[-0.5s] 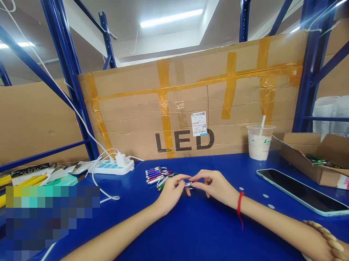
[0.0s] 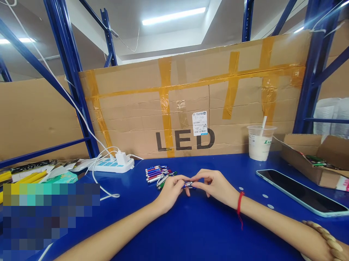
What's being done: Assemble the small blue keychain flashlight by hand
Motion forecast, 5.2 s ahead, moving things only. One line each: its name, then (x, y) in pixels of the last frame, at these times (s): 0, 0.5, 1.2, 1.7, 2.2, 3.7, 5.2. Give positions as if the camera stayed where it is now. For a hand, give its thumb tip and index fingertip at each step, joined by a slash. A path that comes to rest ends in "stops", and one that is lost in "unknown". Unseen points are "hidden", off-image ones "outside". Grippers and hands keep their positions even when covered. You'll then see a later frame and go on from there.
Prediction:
left hand: (186, 179)/(196, 184) (190, 177)/(191, 197) (186, 182)/(197, 183) (188, 190)/(196, 184) (192, 186)/(196, 184) (191, 186)/(192, 187) (189, 189)/(194, 190)
right hand: (191, 183)/(190, 183) (190, 185)/(191, 186) (190, 186)/(191, 187) (190, 184)/(196, 187) (190, 182)/(198, 188) (190, 181)/(193, 185) (190, 182)/(193, 186)

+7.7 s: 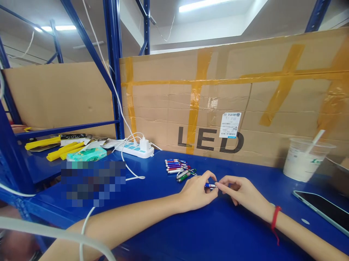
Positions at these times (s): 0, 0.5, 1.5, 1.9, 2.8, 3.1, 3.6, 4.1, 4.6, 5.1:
left hand: (216, 189)/(218, 183) (214, 186)/(217, 184) (217, 187)/(220, 190) (217, 187)/(220, 189) (217, 188)/(219, 189) (217, 188)/(219, 188) (217, 189)/(219, 187) (217, 189)/(220, 187) stops
right hand: (215, 187)/(218, 191) (232, 164)/(233, 176) (239, 166)/(258, 188) (239, 167)/(256, 187) (243, 179)/(243, 179) (233, 171)/(232, 175) (227, 175)/(220, 178) (226, 177)/(217, 176) (229, 175)/(225, 180) (227, 176)/(222, 178)

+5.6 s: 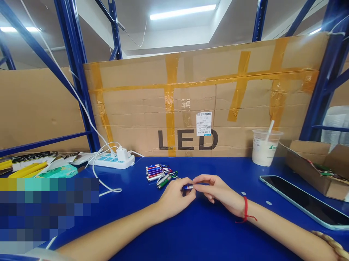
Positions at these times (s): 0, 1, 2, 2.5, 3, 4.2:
left hand: (192, 190)/(197, 192) (195, 189)/(197, 188) (194, 195)/(195, 190) (196, 189)/(194, 191) (195, 186)/(195, 186) (194, 186)/(195, 184)
right hand: (191, 185)/(192, 184) (192, 186)/(194, 187) (191, 192)/(199, 200) (192, 187)/(198, 195) (193, 183)/(192, 189) (193, 182)/(192, 181)

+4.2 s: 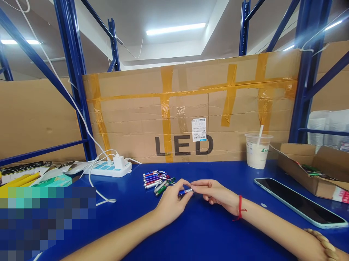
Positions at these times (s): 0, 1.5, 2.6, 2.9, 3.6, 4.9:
small silver flashlight end cap: (193, 190) (193, 183) (192, 180) (191, 184) (195, 193) (194, 193)
left hand: (191, 192)/(192, 190) (190, 185)/(193, 188) (188, 187)/(194, 191) (189, 186)/(194, 190) (193, 193)/(198, 198) (191, 196)/(196, 198)
right hand: (190, 187)/(189, 186) (193, 180)/(193, 177) (192, 182)/(194, 179) (191, 184)/(195, 182) (195, 191)/(193, 186) (191, 192)/(195, 204)

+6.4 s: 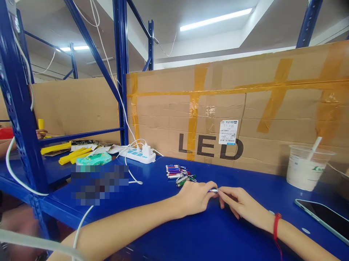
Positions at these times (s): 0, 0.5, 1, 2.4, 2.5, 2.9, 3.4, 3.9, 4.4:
small blue flashlight body: (213, 191) (210, 191) (212, 191) (213, 190) (210, 187) (194, 172) (194, 173) (197, 175) (198, 172)
dark blue flashlight barrel: (212, 193) (212, 193) (212, 193) (212, 193) (212, 193) (212, 193) (212, 192) (212, 192) (213, 176)
left hand: (215, 193)/(217, 191) (213, 192)/(218, 190) (215, 193)/(219, 195) (215, 192)/(218, 192) (213, 187)/(216, 186) (200, 170)/(201, 171) (200, 174)/(201, 172) (202, 175)/(206, 174) (203, 171)/(205, 172)
right hand: (215, 192)/(222, 206) (215, 194)/(219, 196) (218, 190)/(220, 194) (207, 199)/(212, 215) (209, 194)/(216, 210) (217, 186)/(216, 187) (200, 195)/(194, 197) (207, 191)/(201, 191) (214, 178)/(205, 174)

